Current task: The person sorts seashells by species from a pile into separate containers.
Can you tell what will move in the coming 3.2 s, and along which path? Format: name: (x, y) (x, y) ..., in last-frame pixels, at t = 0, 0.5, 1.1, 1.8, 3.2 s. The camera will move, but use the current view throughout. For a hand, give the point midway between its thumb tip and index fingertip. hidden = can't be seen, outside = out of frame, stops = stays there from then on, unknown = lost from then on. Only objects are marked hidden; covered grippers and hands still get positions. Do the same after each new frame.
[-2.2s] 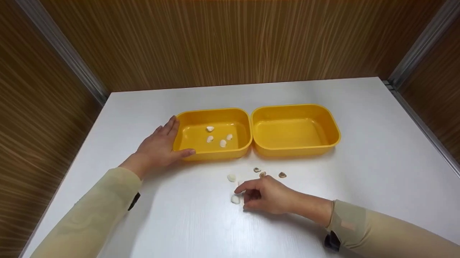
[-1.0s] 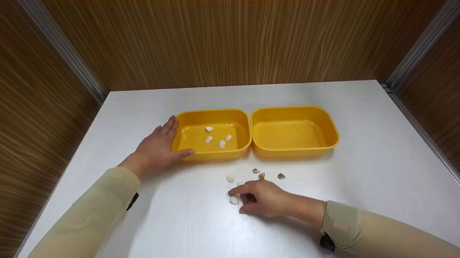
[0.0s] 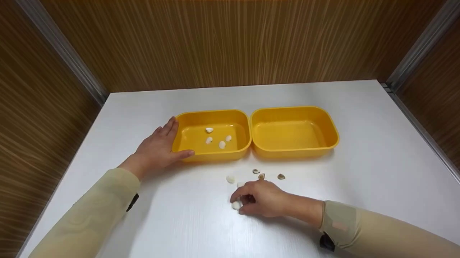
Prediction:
white seashell: (236, 205) (239, 205) (242, 204) (245, 202) (234, 144)
right hand: (240, 206) (243, 206) (246, 203) (247, 203) (238, 145)

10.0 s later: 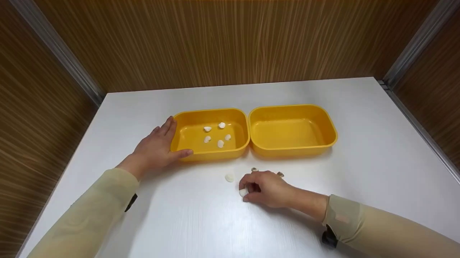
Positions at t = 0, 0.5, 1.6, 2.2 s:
white seashell: (244, 192) (245, 192) (246, 190) (236, 154)
right hand: (247, 193) (248, 193) (251, 189) (241, 155)

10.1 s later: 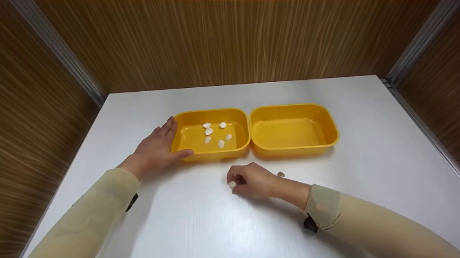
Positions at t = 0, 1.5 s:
cream-white seashell: (232, 184) (224, 131)
right hand: (237, 185) (228, 133)

